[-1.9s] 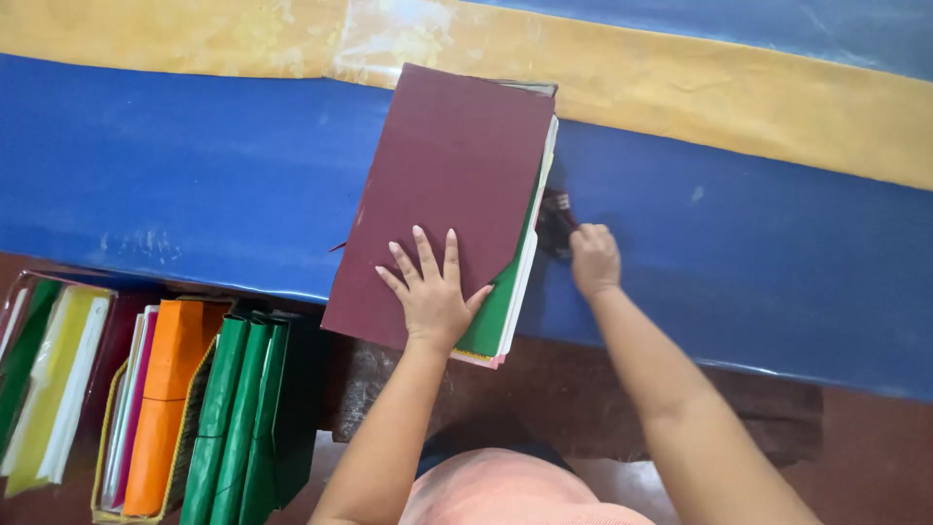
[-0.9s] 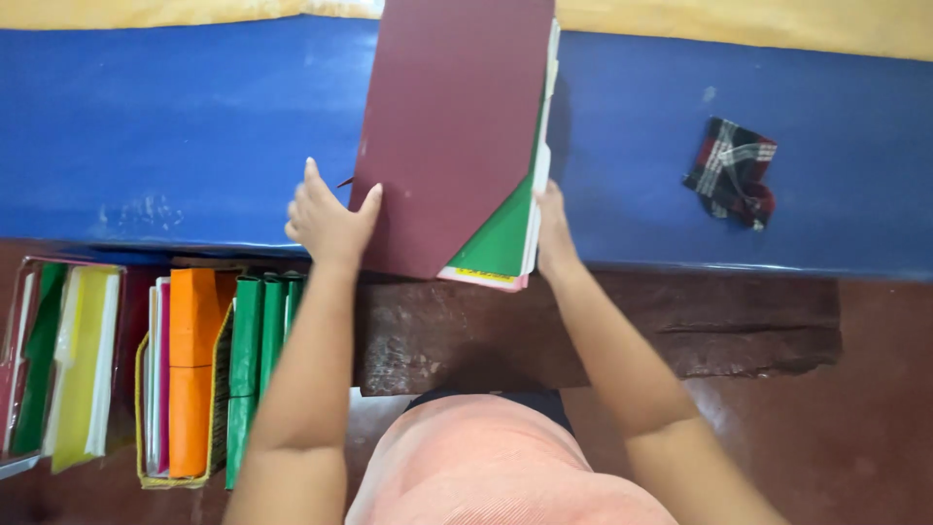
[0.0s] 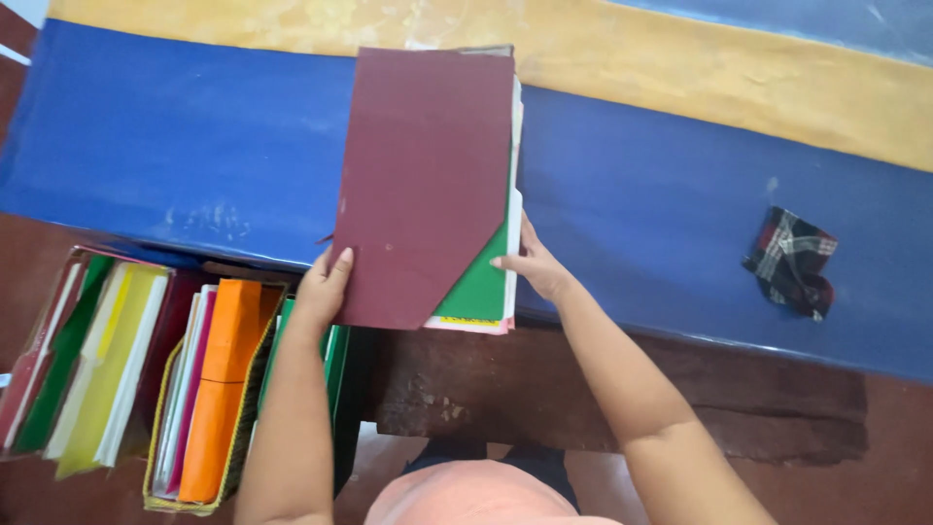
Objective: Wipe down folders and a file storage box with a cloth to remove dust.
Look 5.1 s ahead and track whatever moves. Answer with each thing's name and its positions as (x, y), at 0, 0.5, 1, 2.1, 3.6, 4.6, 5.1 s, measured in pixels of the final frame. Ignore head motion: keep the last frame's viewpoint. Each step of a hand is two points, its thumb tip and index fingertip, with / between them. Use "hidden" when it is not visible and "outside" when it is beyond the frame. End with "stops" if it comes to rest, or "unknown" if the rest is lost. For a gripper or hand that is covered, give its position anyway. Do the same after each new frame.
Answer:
green folder: (480, 286) (479, 287) (533, 223) (683, 229) (697, 242) (671, 241) (671, 241)
white folder: (515, 230) (529, 254) (529, 254) (529, 254) (529, 254) (511, 241) (593, 239)
left hand: (353, 251)/(347, 246) (388, 263)/(360, 217) (487, 305)/(466, 239) (571, 308)/(561, 273) (526, 278)/(531, 243) (425, 238)/(393, 198) (412, 240)/(392, 210)
right hand: (496, 265)/(517, 205) (479, 257)/(508, 252) (552, 274)/(564, 261) (666, 267)/(694, 243) (649, 260)/(660, 237) (522, 273)/(540, 259) (640, 291)/(662, 263)

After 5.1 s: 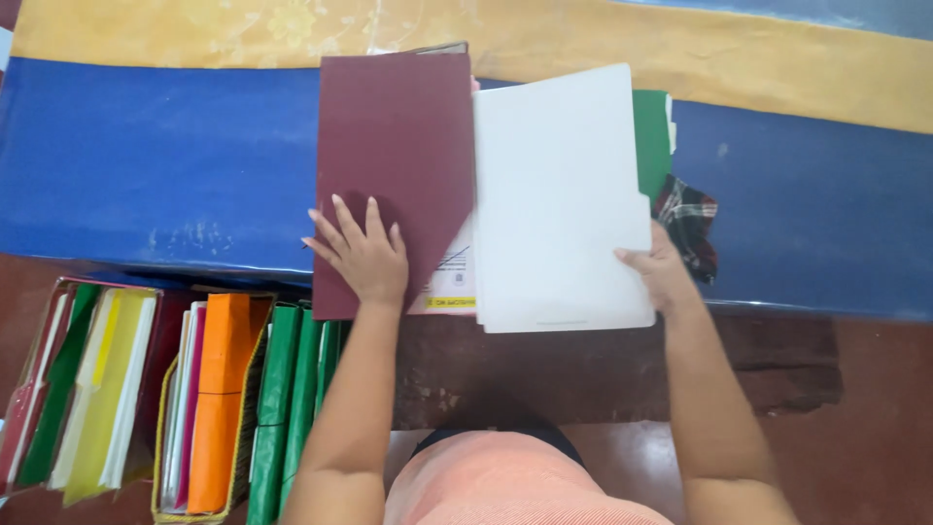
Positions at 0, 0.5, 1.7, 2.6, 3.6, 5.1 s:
dark plaid cloth: (688, 226) hidden (732, 216) (776, 234) stops
white folder: (563, 204) (647, 166) (608, 179) (567, 146) stops
pink expanding envelope: (452, 274) (452, 274) (452, 274) (466, 253) (518, 211) (699, 203)
left hand: (394, 226)/(371, 198) (560, 261)/(550, 215) (547, 258)/(535, 247) (435, 268)/(394, 213) (449, 285)/(428, 238) (594, 183)/(577, 151)
right hand: (614, 253)/(632, 225) (682, 219)/(702, 188) (740, 229)/(757, 201) (468, 254)/(487, 245) (552, 246)/(557, 236) (775, 171)/(838, 97)

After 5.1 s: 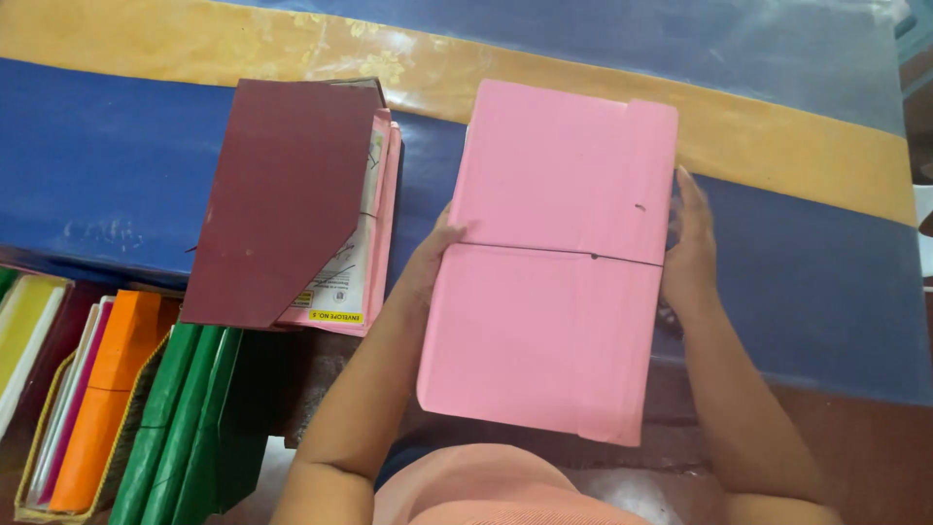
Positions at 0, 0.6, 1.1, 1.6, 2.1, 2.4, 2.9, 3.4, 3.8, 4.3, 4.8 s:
pink expanding envelope: (551, 260) (535, 270) (525, 237) (536, 225) (530, 243) stops
pink expanding envelope: (347, 262) (347, 262) (347, 262) (347, 262) (347, 262) (361, 292) (358, 275) (356, 288) (375, 263) (422, 262) (478, 255)
left hand: (461, 229)/(460, 197) (468, 258)/(462, 235) (469, 226)/(454, 205) (468, 244)/(463, 207) (331, 299)/(309, 257) (339, 311)/(321, 263) (344, 327)/(321, 266) (338, 319)/(324, 265) (329, 319)/(328, 268) (354, 333)/(356, 306) (424, 312)/(399, 288)
right hand: (635, 237)/(682, 174) (593, 274)/(596, 256) (572, 240)/(587, 227) (581, 238)/(607, 201) (434, 288)/(432, 276) (382, 288)/(405, 274) (362, 294)/(397, 288) (364, 284)/(391, 276) (390, 304)/(414, 295) (442, 290)/(452, 289) (519, 293)/(530, 264)

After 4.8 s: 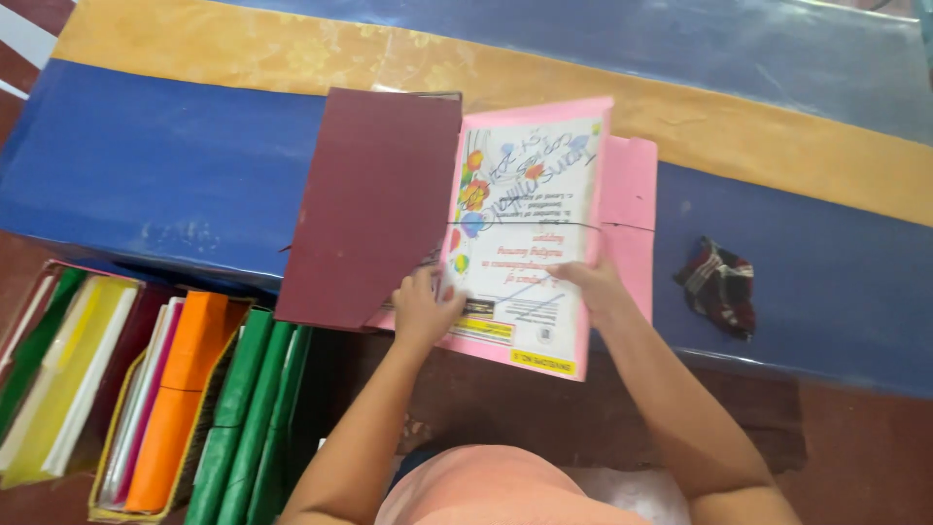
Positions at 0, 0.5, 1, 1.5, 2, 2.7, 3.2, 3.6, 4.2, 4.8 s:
pink expanding envelope: (522, 236) (602, 276) (622, 245) (599, 231) (593, 222) (592, 232) stops
pink expanding envelope: hidden (434, 255) (434, 255) (434, 255) (434, 255) (434, 255) (431, 283) (423, 271) (432, 275) (564, 234)
left hand: (463, 296)/(438, 274) (507, 207)/(540, 216) (551, 276)/(548, 218) (535, 233)/(522, 208) (545, 201)/(520, 203) (423, 260)/(376, 208) (381, 293)/(387, 241) (344, 297)/(359, 250) (365, 307)/(353, 249) (451, 245)/(483, 283)
right hand: (555, 277)/(564, 251) (704, 300)/(693, 253) (696, 219)/(696, 211) (649, 212)/(655, 209) (637, 204)/(647, 204) (521, 238)/(543, 203) (437, 288)/(444, 292) (422, 315)/(437, 311) (432, 314)/(448, 308) (603, 353)/(620, 329)

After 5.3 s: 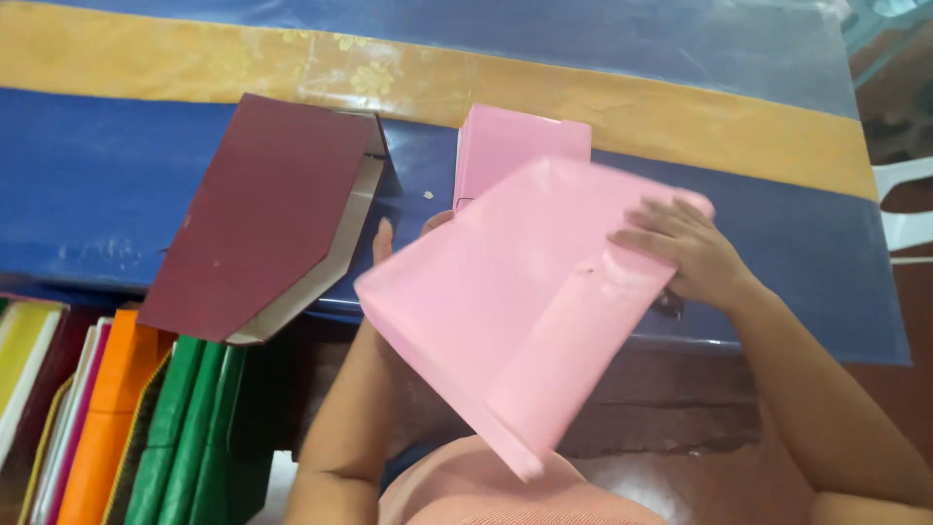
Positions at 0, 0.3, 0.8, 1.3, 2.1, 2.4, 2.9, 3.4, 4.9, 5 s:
maroon file storage box: (270, 216) (270, 216) (270, 216) (270, 216) (270, 216) (270, 216) (290, 200) (275, 194) (307, 206) (301, 205)
dark plaid cloth: (669, 303) (669, 303) (669, 303) (669, 303) (655, 300) (670, 212) (417, 203) (432, 134) (132, 345) (178, 307)
pink expanding envelope: (528, 299) (559, 242) (571, 212) (547, 208) (553, 214) stops
left hand: (409, 231)/(460, 222) (469, 247)/(470, 200) (492, 266)/(487, 223) (487, 247)/(465, 214) (394, 289)/(376, 253) (313, 276)/(281, 239) (260, 241)/(211, 201) (247, 239)/(193, 194) (151, 272)/(170, 256) (166, 283)/(184, 262)
right hand: (650, 266)/(617, 236) (632, 178)/(606, 167) (647, 148)/(646, 135) (610, 171)/(615, 147) (662, 307)/(658, 293) (682, 210)/(699, 185) (445, 221)/(433, 201) (458, 138)/(453, 119) (197, 356)/(176, 345) (240, 315)/(214, 302)

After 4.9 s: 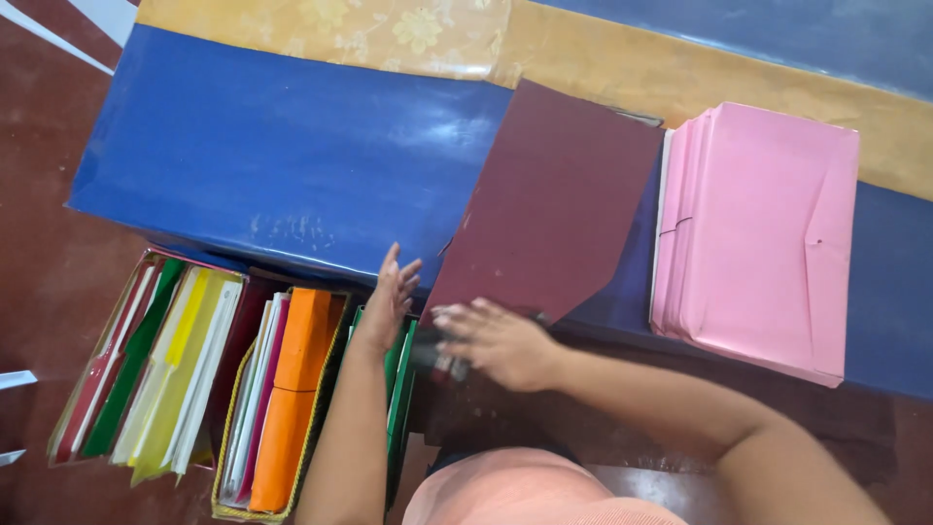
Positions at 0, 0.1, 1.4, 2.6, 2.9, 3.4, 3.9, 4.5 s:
maroon file storage box: (542, 211) (543, 212) (545, 222) (556, 233) (554, 225) (564, 223) (558, 227) (568, 275)
dark plaid cloth: (443, 353) (467, 314) (533, 114) (523, 293) (641, 310) (753, 297) (610, 270) (661, 315)
left hand: (392, 263)/(392, 244) (409, 277)/(410, 253) (459, 283)/(414, 249) (480, 311)/(483, 274) (541, 344)/(558, 293) (504, 295)/(502, 232) (529, 281)/(480, 221) (482, 169)/(478, 132)
right hand: (473, 363)/(442, 346) (494, 322)/(466, 304) (520, 135)/(557, 100) (536, 330)/(549, 299) (646, 295)/(642, 298) (752, 318)/(760, 296) (600, 306)/(621, 273) (661, 348)/(676, 319)

